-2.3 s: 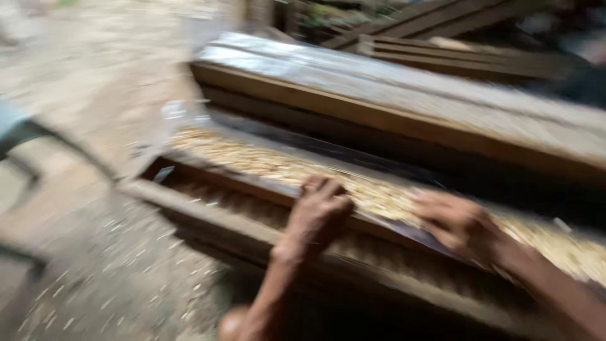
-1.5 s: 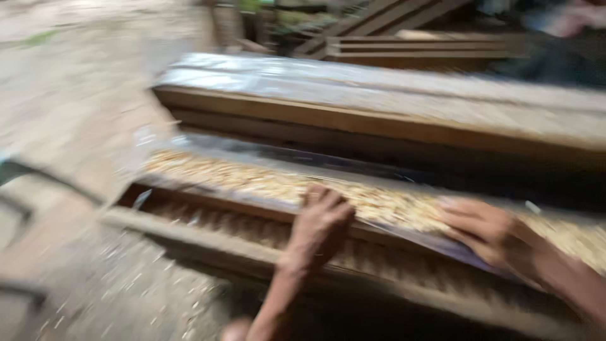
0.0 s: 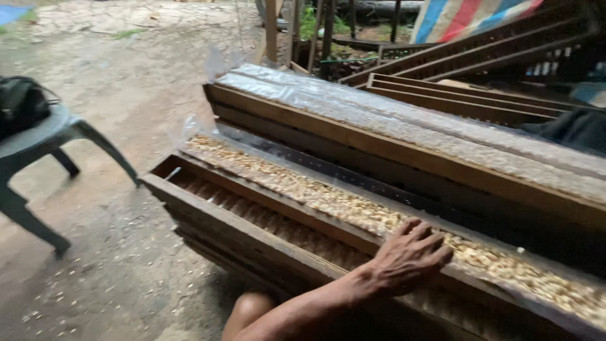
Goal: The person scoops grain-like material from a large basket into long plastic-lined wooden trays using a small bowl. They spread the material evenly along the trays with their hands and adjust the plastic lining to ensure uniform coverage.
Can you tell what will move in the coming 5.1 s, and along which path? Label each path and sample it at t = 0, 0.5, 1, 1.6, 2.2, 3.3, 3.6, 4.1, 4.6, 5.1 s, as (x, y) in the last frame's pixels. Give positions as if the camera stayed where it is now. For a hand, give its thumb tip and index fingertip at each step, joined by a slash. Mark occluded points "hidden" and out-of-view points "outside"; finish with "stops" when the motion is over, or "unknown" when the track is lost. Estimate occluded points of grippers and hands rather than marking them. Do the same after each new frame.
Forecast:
clear perforated plastic liner holding soybeans: (417, 237) (425, 239) (414, 238) (434, 245) (452, 255) (468, 260) (469, 262) (466, 260) (470, 258) (455, 253)
left hand: (445, 255)/(443, 250) (445, 277)/(449, 274) (441, 284)/(451, 276) (440, 285)/(450, 275) (459, 273)/(464, 270) (449, 252)/(460, 267) (459, 253)/(463, 267) (460, 256)/(462, 269) (453, 259)/(448, 256) (447, 242)/(438, 240)

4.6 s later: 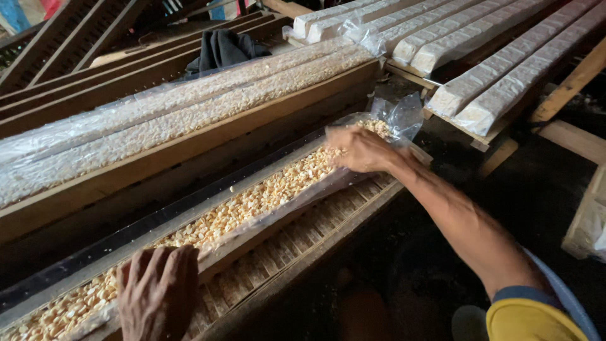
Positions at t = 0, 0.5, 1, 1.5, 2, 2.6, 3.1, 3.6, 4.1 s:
clear perforated plastic liner holding soybeans: (208, 235) (205, 234) (205, 232) (203, 232) (203, 234) (205, 233) (202, 241) (188, 251) (173, 255)
left hand: (193, 256)/(187, 258) (184, 241)/(177, 247) (195, 238)/(176, 240) (185, 233)/(175, 238) (190, 234)/(178, 239) (192, 236)/(182, 237) (196, 233)/(187, 230) (219, 232)/(219, 235) (180, 317)/(129, 283)
right hand: (337, 143)/(346, 150) (400, 132)/(391, 129) (361, 126)/(351, 131) (335, 186)/(324, 158) (381, 135)/(373, 118) (368, 121)/(369, 129) (332, 162)/(340, 129) (297, 210)/(283, 178) (294, 202)/(293, 171)

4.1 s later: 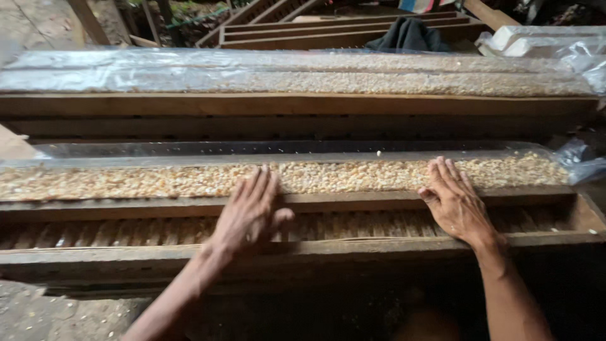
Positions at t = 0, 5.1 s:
clear perforated plastic liner holding soybeans: (308, 176) (298, 186)
left hand: (295, 220)/(277, 176) (79, 187)/(61, 184)
right hand: (419, 190)/(430, 163) (449, 201)/(450, 185)

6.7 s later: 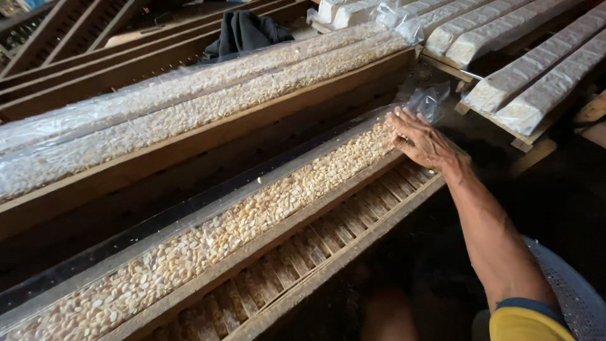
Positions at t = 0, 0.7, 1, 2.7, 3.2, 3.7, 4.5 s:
clear perforated plastic liner holding soybeans: (204, 242) (203, 233) (173, 260) (129, 293) (178, 263) (169, 269) (195, 251)
right hand: (390, 139)/(386, 114) (373, 132)/(371, 123) (298, 175)/(289, 161) unknown

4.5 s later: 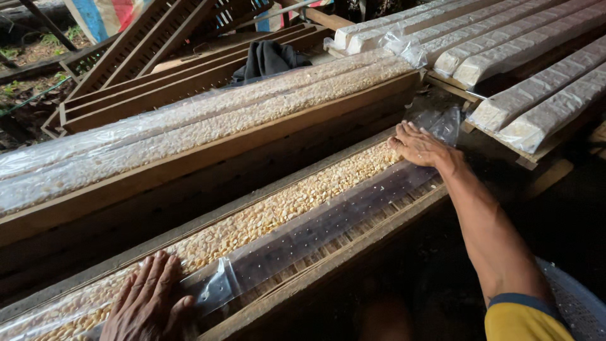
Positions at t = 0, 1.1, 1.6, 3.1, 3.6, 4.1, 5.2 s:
clear perforated plastic liner holding soybeans: (237, 242) (222, 242) (221, 249) (202, 255) (195, 256) (149, 280) (137, 276)
left hand: (190, 300)/(173, 255) (215, 257)/(207, 261) (182, 263)/(140, 241) outside outside outside outside
right hand: (388, 140)/(397, 123) (300, 217)/(291, 194) (304, 215)/(294, 191) unknown

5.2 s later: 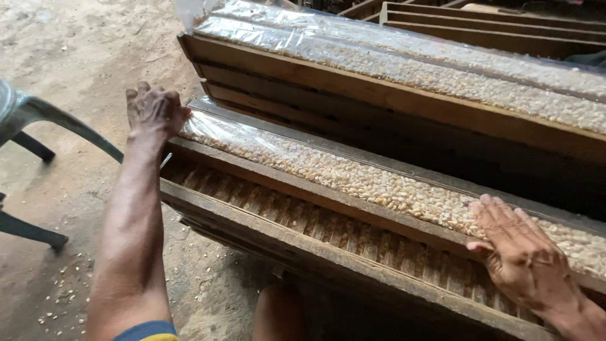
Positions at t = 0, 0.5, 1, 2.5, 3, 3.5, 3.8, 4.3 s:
clear perforated plastic liner holding soybeans: (388, 189) (387, 186) (396, 189) (426, 195) (456, 200) (510, 209) (495, 206) (491, 207)
left hand: (189, 115)/(172, 113) (328, 178)/(329, 134) (229, 105)/(217, 85) unknown
right hand: (471, 252)/(475, 202) (465, 243)/(469, 198) (470, 243)/(473, 198) outside outside outside outside outside

